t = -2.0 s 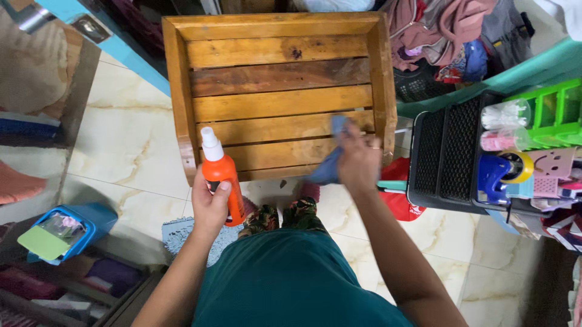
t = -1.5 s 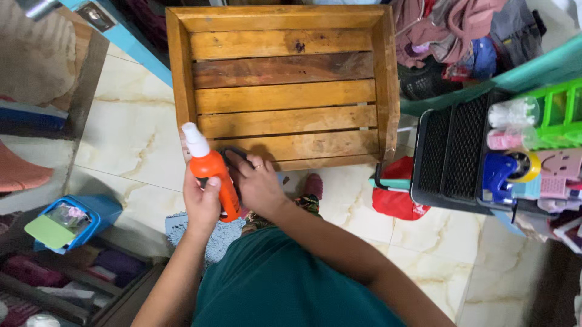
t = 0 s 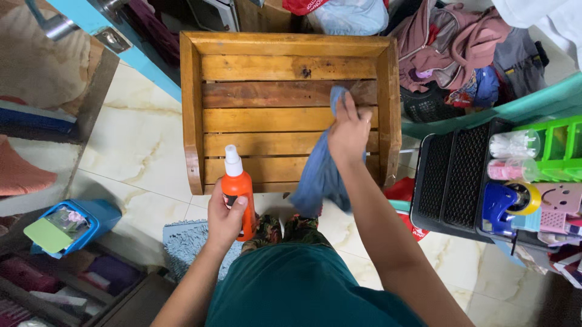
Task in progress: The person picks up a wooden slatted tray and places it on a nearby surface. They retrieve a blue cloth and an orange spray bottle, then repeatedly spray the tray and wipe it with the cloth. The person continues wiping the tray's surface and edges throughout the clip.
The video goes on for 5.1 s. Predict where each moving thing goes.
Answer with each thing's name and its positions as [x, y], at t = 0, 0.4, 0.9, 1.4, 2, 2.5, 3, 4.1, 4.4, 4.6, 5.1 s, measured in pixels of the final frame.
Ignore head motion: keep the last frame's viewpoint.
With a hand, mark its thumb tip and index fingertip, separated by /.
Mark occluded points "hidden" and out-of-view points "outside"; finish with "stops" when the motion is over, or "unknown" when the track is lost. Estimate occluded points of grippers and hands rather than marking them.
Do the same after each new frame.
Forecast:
orange spray bottle: [237, 193] [228, 200] [220, 212] [212, 212] [179, 232] [157, 223] [162, 214] [217, 189] [248, 173] [261, 165] [295, 153]
blue cloth: [324, 162] [279, 160] [260, 156] [282, 179] [209, 192] [214, 166] [208, 169] [302, 117] [300, 119] [325, 114] [348, 169]
left hand: [245, 197]/[239, 183] [235, 204]/[230, 190] [230, 214]/[223, 199] [218, 214]/[215, 201] [179, 235]/[184, 216] [156, 227]/[162, 210] [163, 217]/[168, 200] [220, 192]/[221, 176] [251, 174]/[251, 159] [263, 167]/[264, 152] [298, 152]/[299, 140]
right hand: [338, 124]/[335, 103] [258, 122]/[239, 108] [236, 115]/[214, 98] [276, 184]/[255, 173] [220, 199]/[200, 194] [209, 129]/[186, 115] [203, 135]/[179, 125] [339, 68]/[335, 46] [332, 70]/[328, 51] [371, 67]/[368, 50] [387, 149]/[381, 124]

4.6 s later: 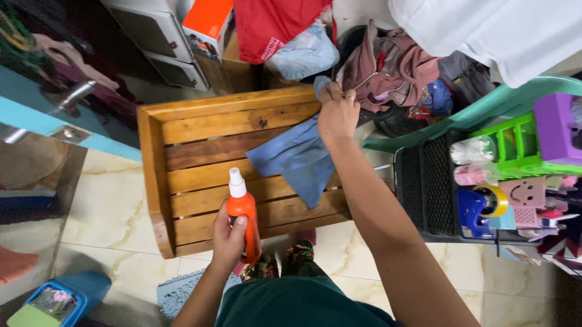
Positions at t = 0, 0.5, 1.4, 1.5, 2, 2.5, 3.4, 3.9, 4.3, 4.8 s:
orange spray bottle: [242, 215] [272, 197] [305, 195] [309, 194] [306, 204] [303, 210] [292, 212] stops
blue cloth: [296, 153] [327, 203] [346, 213] [351, 220] [339, 175] [337, 208] [329, 205] [328, 203] [331, 202] [327, 172]
left hand: [244, 217]/[244, 201] [274, 197]/[275, 184] [312, 194]/[307, 185] [314, 193]/[309, 182] [311, 200]/[306, 182] [306, 202]/[303, 184] [295, 203]/[292, 187] [293, 202]/[293, 186] [305, 206]/[294, 185] [306, 205]/[296, 189]
right hand: [329, 104]/[323, 89] [359, 177]/[349, 155] [367, 207]/[348, 193] [365, 210]/[347, 197] [335, 130]/[325, 113] [340, 177]/[332, 164] [330, 173]/[323, 156] [325, 147]/[316, 133] [340, 197]/[330, 178] [326, 116]/[320, 98]

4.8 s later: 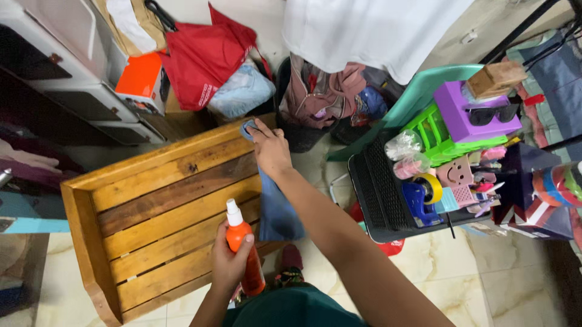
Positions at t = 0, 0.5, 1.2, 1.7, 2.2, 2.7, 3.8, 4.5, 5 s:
orange spray bottle: [242, 246] [246, 241] [246, 245] [262, 255] [277, 267] [280, 277] [291, 259] [278, 257] [275, 256]
blue cloth: [274, 198] [288, 225] [287, 223] [305, 248] [315, 257] [310, 271] [298, 228] [306, 242] [288, 184]
left hand: [251, 236]/[241, 222] [253, 232]/[244, 219] [254, 234]/[243, 222] [271, 242]/[248, 216] [285, 253]/[254, 224] [294, 260]/[275, 220] [298, 241]/[259, 216] [284, 241]/[239, 221] [279, 242]/[235, 223]
right hand: [260, 146]/[249, 131] [288, 202]/[277, 187] [289, 190]/[276, 176] [304, 223]/[289, 212] [321, 244]/[308, 237] [323, 247]/[316, 234] [313, 232]/[299, 220] [305, 211]/[291, 204] [270, 138]/[259, 131]

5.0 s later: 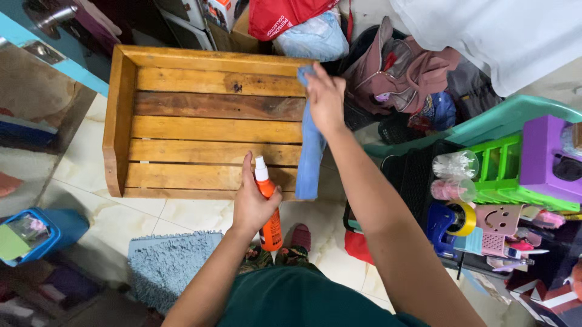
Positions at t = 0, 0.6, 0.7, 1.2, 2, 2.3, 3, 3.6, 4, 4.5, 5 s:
orange spray bottle: [267, 202] [267, 202] [266, 201] [263, 200] [166, 200] [145, 195] [149, 210] [176, 202] [176, 194] [159, 195] [142, 205]
blue cloth: [309, 145] [305, 183] [306, 171] [302, 174] [271, 185] [243, 187] [230, 178] [266, 170] [267, 158] [243, 169] [261, 180]
left hand: [277, 191]/[244, 154] [278, 187]/[247, 150] [277, 186]/[247, 149] [274, 187]/[246, 151] [175, 190]/[140, 153] [155, 185]/[116, 148] [164, 201]/[138, 161] [191, 194]/[171, 154] [192, 187]/[172, 147] [173, 187]/[149, 148] [156, 193]/[122, 154]
right hand: [313, 91]/[306, 79] [313, 156]/[305, 138] [313, 128]/[306, 111] [309, 128]/[305, 109] [238, 181]/[229, 156] [217, 173]/[201, 153] [197, 160]/[194, 137] [273, 126]/[285, 108] [274, 101]/[282, 84] [197, 157]/[193, 136] [257, 162]/[255, 150]

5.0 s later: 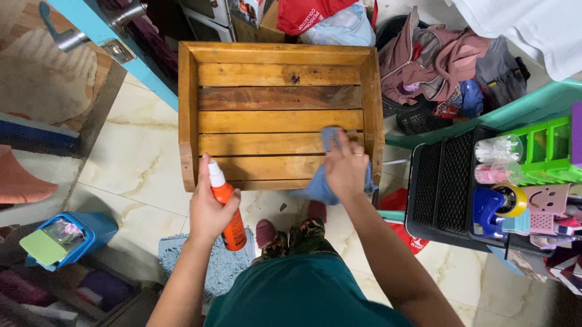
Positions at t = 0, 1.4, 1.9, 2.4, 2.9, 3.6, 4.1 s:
orange spray bottle: [226, 204] [357, 209] [357, 207] [355, 203] [351, 202] [349, 201] [345, 192]
blue cloth: [327, 174] [389, 219] [388, 199] [387, 195] [370, 176] [370, 176] [372, 164]
left hand: [236, 192]/[203, 153] [369, 196]/[359, 156] [371, 196]/[360, 155] [369, 190]/[356, 151] [363, 194]/[350, 154] [356, 191]/[339, 153] [357, 184]/[337, 145]
right hand: [322, 156]/[321, 144] [401, 204]/[403, 189] [399, 186]/[403, 169] [401, 188]/[405, 168] [373, 179]/[375, 161] [379, 156]/[380, 136] [369, 167]/[376, 148]

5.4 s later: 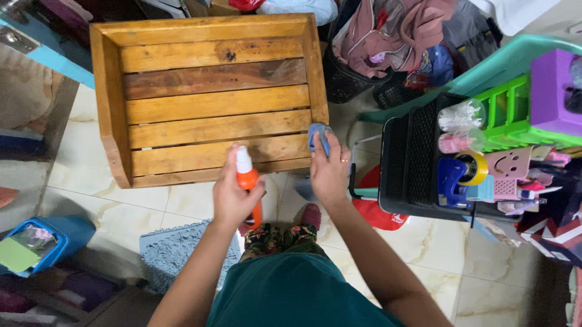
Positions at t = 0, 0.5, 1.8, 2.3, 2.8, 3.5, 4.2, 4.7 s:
orange spray bottle: [248, 186] [160, 200] [147, 205] [143, 208] [145, 204] [150, 208] [151, 212] [144, 212]
blue cloth: [315, 150] [300, 151] [245, 154] [232, 153] [252, 168] [216, 166] [254, 166] [266, 168]
left hand: [261, 180]/[234, 146] [174, 189]/[131, 162] [161, 197]/[119, 174] [155, 202]/[116, 175] [157, 196]/[116, 171] [162, 196]/[119, 169] [161, 197]/[114, 169] [159, 198]/[119, 164]
right hand: [315, 157]/[316, 137] [267, 149]/[264, 129] [204, 138]/[193, 129] [183, 121]/[188, 108] [252, 164]/[250, 153] [180, 167]/[174, 147] [208, 163]/[209, 145] [260, 147]/[269, 129]

